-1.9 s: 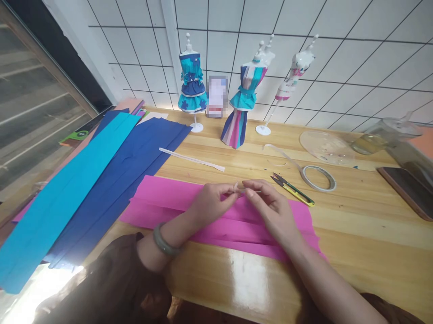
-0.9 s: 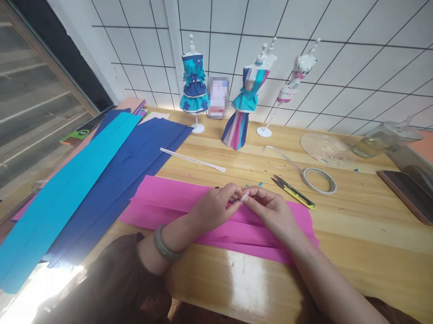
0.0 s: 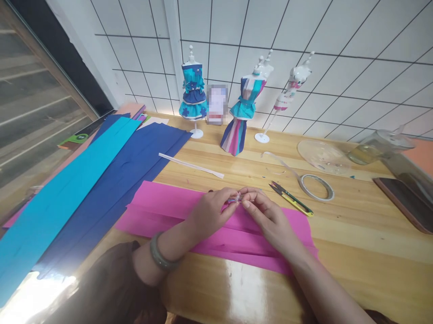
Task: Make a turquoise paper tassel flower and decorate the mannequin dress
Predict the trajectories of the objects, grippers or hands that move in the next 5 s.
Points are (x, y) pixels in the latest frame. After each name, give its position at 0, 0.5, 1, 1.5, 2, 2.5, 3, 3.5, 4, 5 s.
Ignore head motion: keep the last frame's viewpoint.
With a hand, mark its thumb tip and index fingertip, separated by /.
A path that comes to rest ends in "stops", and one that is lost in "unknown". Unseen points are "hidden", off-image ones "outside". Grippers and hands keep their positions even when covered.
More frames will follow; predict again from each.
small turquoise and pink paper flower piece: (236, 199) (240, 199) (242, 201) (243, 205) (239, 205) (242, 202) (242, 204) (238, 208) (241, 206) (246, 203)
short white tape backing strip: (238, 197) (238, 195) (235, 193) (234, 192) (231, 191) (232, 191) (232, 192) (231, 195) (233, 197) (240, 216)
left hand: (237, 204)/(239, 199) (242, 203)/(243, 211) (242, 202)/(241, 205) (241, 200)/(240, 204) (241, 200)/(239, 204) (238, 201)/(241, 204) (241, 202)/(239, 206) (241, 203)/(238, 207) (241, 206)/(239, 206) (242, 209)/(243, 206)
right hand: (246, 202)/(243, 208) (247, 200)/(244, 205) (242, 208)/(238, 193) (246, 207)/(242, 206) (249, 210)/(240, 210) (243, 205)/(246, 186) (242, 207)/(243, 187) (242, 209)/(243, 190) (243, 207)/(244, 190) (244, 205)/(246, 188)

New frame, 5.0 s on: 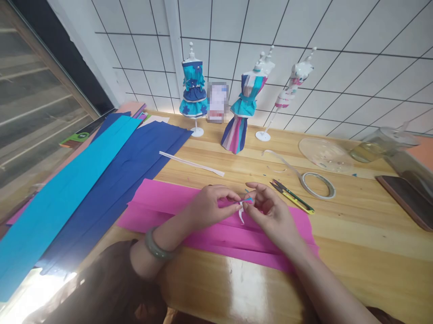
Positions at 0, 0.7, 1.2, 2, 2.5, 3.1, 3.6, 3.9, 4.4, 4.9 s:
small turquoise and pink paper flower piece: (246, 201) (247, 201) (249, 195) (242, 195) stops
short white tape backing strip: (241, 213) (239, 207) (244, 200) (242, 206) (239, 208) (237, 203) (243, 207) stops
left hand: (242, 206)/(244, 203) (237, 204)/(241, 207) (243, 207)/(247, 208) (239, 199)/(244, 197) (239, 200)/(244, 202) (237, 196)/(242, 199) stops
right hand: (244, 203)/(247, 185) (243, 202)/(247, 187) (248, 195)/(252, 184) (244, 199)/(246, 187) (244, 201)/(245, 186) (240, 202)/(238, 197) (240, 201)/(241, 204) (240, 201)/(240, 203) stops

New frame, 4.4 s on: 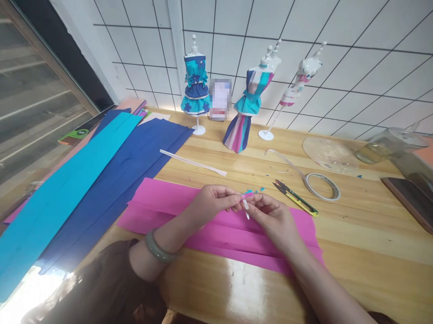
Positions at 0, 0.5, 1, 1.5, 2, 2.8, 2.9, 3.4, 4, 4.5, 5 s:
small turquoise and pink paper flower piece: (246, 196) (245, 196) (245, 195) (245, 196) (245, 194) (247, 199) (247, 200) (243, 195) (240, 192) (238, 190) (236, 187)
short white tape backing strip: (246, 209) (247, 212) (246, 207) (246, 208) (247, 210) (251, 215) (251, 216) (243, 207) (239, 201) (237, 203) (238, 197)
left hand: (242, 198)/(244, 204) (242, 198)/(242, 205) (239, 198)/(243, 200) (240, 199)/(234, 199) (240, 198)/(239, 194) (245, 203)/(244, 202) (245, 204)/(243, 206) (240, 201)/(239, 206) (238, 196)/(236, 202) (238, 196)/(236, 203) (236, 190)/(232, 196)
right hand: (244, 204)/(243, 203) (243, 205)/(242, 202) (244, 205)/(240, 199) (244, 205)/(240, 201) (245, 203)/(241, 198) (249, 200)/(246, 205) (248, 201)/(244, 204) (251, 195)/(245, 193) (244, 208)/(241, 209) (246, 204)/(242, 208) (247, 200)/(241, 200)

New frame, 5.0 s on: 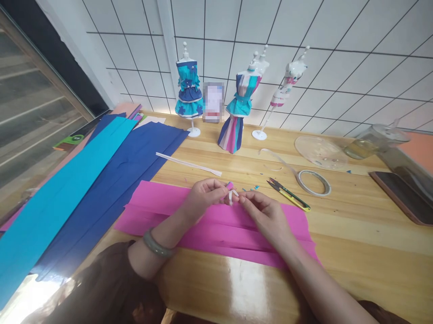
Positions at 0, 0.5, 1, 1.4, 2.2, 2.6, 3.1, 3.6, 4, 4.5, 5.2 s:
small turquoise and pink paper flower piece: (229, 186) (228, 185) (236, 196) (247, 225) (249, 236) (250, 238) (248, 224) (236, 189) (237, 193) (235, 190) (233, 189)
short white tape backing strip: (232, 195) (227, 195) (232, 206) (241, 232) (246, 245) (245, 246) (238, 240) (239, 213) (237, 217) (244, 227) (338, 192)
yellow and black thread snips: (289, 194) (289, 194) (286, 196) (264, 233) (259, 243) (258, 246) (265, 240) (287, 212) (301, 193) stops
left hand: (230, 189)/(227, 195) (230, 188)/(226, 193) (239, 200)/(233, 203) (249, 227)/(241, 229) (255, 239)/(245, 244) (256, 240)/(244, 244) (251, 225)/(242, 229) (237, 192)/(232, 198) (239, 194)/(234, 200) (238, 192)/(233, 199) (234, 190)/(230, 198)
right hand: (240, 198)/(235, 199) (268, 190)/(267, 185) (287, 198)/(281, 202) (270, 235)/(263, 241) (261, 240)/(270, 259) (262, 242)/(274, 261) (269, 245)/(271, 258) unknown

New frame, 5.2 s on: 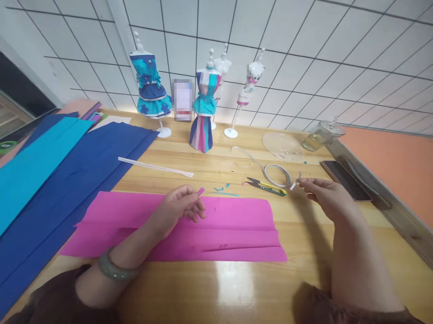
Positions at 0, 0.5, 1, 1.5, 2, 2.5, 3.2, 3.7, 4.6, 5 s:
small turquoise and pink paper flower piece: (200, 192) (203, 194) (206, 195) (215, 210) (215, 215) (215, 215) (216, 218) (212, 216) (216, 218) (218, 214)
short white tape backing strip: (295, 184) (284, 187) (287, 181) (279, 185) stops
left hand: (200, 194)/(197, 202) (203, 197)/(201, 206) (206, 199)/(202, 207) (214, 214)/(211, 222) (213, 218)/(213, 229) (212, 219)/(213, 229) (216, 224)/(217, 229) (215, 222)/(218, 219) (215, 221)/(213, 217) (216, 221)/(215, 215)
right hand: (298, 181)/(297, 184) (281, 183)/(284, 184) (286, 177)/(296, 167) (214, 223)/(211, 222) (215, 223)/(214, 228) (219, 222)/(216, 228) (218, 219)/(218, 224) (223, 219)/(218, 223) (222, 222)/(217, 218) (224, 214)/(221, 203)

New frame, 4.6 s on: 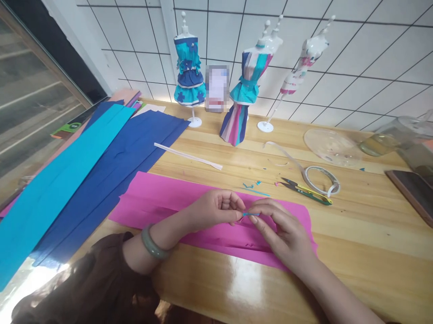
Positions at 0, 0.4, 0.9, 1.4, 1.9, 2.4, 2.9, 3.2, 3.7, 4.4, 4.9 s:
right hand: (254, 220)/(249, 214) (257, 212)/(254, 199) (251, 213)/(250, 202) (251, 214)/(251, 200) (251, 215)/(250, 201) (249, 213)/(249, 200) (255, 207)/(253, 197) (251, 212)/(251, 198) stops

